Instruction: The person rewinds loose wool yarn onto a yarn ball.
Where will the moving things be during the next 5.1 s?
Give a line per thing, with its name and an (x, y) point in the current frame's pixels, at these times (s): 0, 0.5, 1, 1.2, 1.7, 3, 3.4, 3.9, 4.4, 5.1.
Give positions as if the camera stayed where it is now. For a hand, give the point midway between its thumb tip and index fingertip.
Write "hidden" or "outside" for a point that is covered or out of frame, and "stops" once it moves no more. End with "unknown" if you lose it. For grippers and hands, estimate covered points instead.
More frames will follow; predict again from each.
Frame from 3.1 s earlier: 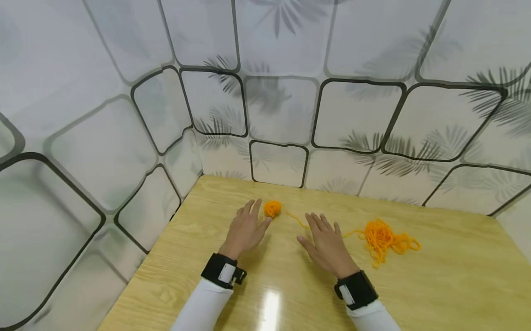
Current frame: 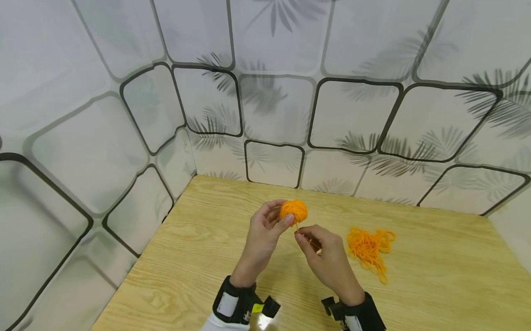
orange yarn ball: (294, 211) (294, 223) (305, 262) (310, 271) (300, 245) (303, 260) (310, 270) (299, 243) (294, 249) (300, 278)
loose orange yarn tangle: (368, 247) (361, 253) (330, 273) (334, 272) (347, 258) (333, 274) (336, 274) (346, 260) (345, 256) (333, 279)
left hand: (290, 209) (294, 220) (306, 258) (308, 264) (296, 242) (305, 260) (308, 266) (297, 242) (296, 249) (298, 273)
right hand: (296, 235) (301, 243) (310, 237) (309, 240) (298, 253) (319, 231) (313, 230) (295, 260) (302, 274) (303, 246)

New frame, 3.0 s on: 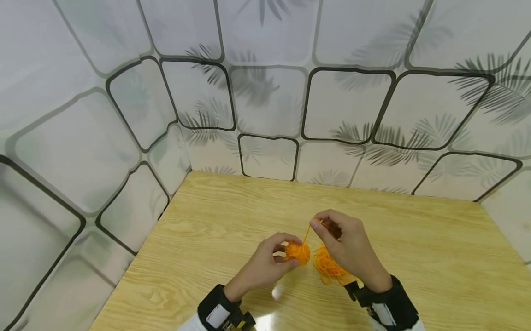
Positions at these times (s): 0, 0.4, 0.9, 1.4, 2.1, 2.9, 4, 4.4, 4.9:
orange yarn ball: (298, 253) (304, 262) (294, 236) (290, 242) (296, 270) (283, 234) (299, 251) (292, 236) (290, 241)
loose orange yarn tangle: (329, 265) (332, 265) (342, 251) (340, 248) (330, 271) (341, 252) (350, 247) (347, 249) (346, 244)
left hand: (300, 252) (303, 258) (291, 235) (292, 242) (294, 265) (284, 233) (297, 247) (290, 232) (293, 239)
right hand: (313, 224) (307, 222) (290, 253) (297, 266) (298, 238) (292, 265) (304, 244) (295, 256) (302, 252)

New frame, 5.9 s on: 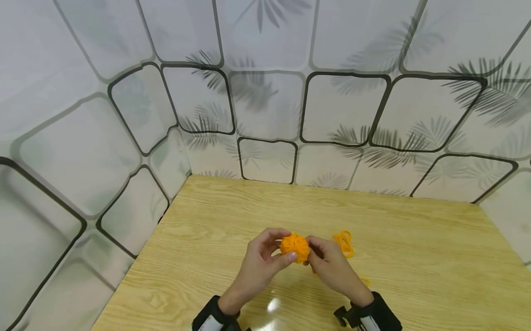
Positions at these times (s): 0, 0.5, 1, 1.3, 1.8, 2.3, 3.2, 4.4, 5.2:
orange yarn ball: (295, 248) (289, 240) (290, 249) (297, 260) (290, 244) (284, 243) (292, 254) (284, 243) (303, 268)
loose orange yarn tangle: (344, 246) (342, 252) (343, 243) (320, 267) (341, 252) (338, 251) (342, 243) (344, 245) (325, 272)
left hand: (293, 245) (288, 238) (295, 248) (300, 257) (287, 240) (287, 240) (291, 251) (289, 243) (300, 262)
right hand: (298, 248) (290, 260) (299, 253) (304, 242) (291, 255) (290, 263) (301, 244) (301, 258) (310, 239)

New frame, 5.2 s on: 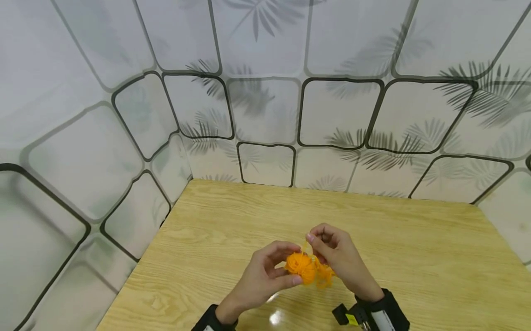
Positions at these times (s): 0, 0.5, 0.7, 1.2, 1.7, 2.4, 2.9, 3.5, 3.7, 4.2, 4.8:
orange yarn ball: (300, 268) (291, 247) (288, 245) (284, 245) (287, 254) (300, 273) (300, 268) (282, 240) (280, 239) (286, 256) (298, 272)
loose orange yarn tangle: (323, 271) (341, 250) (338, 251) (334, 248) (325, 286) (328, 277) (328, 285) (331, 260) (330, 258) (317, 292) (322, 284)
left hand: (297, 261) (288, 246) (287, 242) (289, 243) (295, 250) (304, 272) (297, 267) (280, 241) (281, 240) (293, 257) (299, 268)
right hand: (308, 239) (294, 252) (292, 258) (295, 264) (308, 249) (326, 226) (313, 234) (293, 267) (292, 272) (299, 261) (312, 238)

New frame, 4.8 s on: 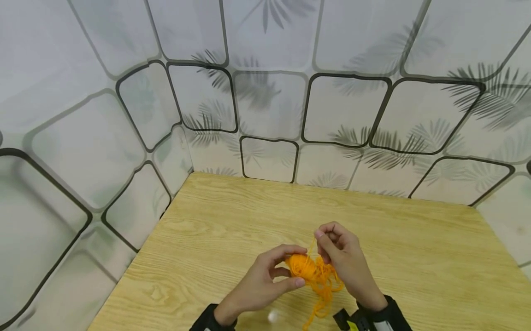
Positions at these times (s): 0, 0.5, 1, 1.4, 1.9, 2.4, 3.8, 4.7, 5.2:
orange yarn ball: (301, 268) (297, 258) (281, 239) (279, 241) (290, 257) (303, 277) (278, 236) (285, 253) (296, 280)
loose orange yarn tangle: (324, 280) (321, 291) (332, 259) (331, 257) (317, 293) (326, 280) (330, 255) (323, 291) (326, 282)
left hand: (302, 264) (293, 256) (281, 237) (284, 241) (295, 256) (305, 276) (276, 235) (290, 254) (301, 279)
right hand: (316, 234) (303, 247) (294, 267) (298, 267) (306, 260) (319, 241) (302, 271) (307, 263) (318, 244)

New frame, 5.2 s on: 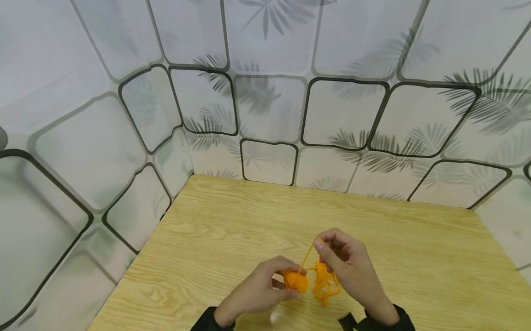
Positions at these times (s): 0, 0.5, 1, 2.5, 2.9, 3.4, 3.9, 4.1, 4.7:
orange yarn ball: (295, 281) (303, 285) (298, 263) (286, 255) (298, 270) (296, 260) (283, 244) (281, 244) (292, 262)
loose orange yarn tangle: (325, 282) (329, 271) (327, 284) (320, 292) (325, 282) (322, 285) (329, 256) (328, 256) (318, 289)
left hand: (301, 280) (305, 285) (296, 263) (292, 252) (303, 265) (294, 257) (281, 241) (282, 242) (296, 262)
right hand: (317, 244) (326, 231) (313, 244) (305, 264) (310, 244) (305, 246) (294, 268) (291, 272) (307, 251)

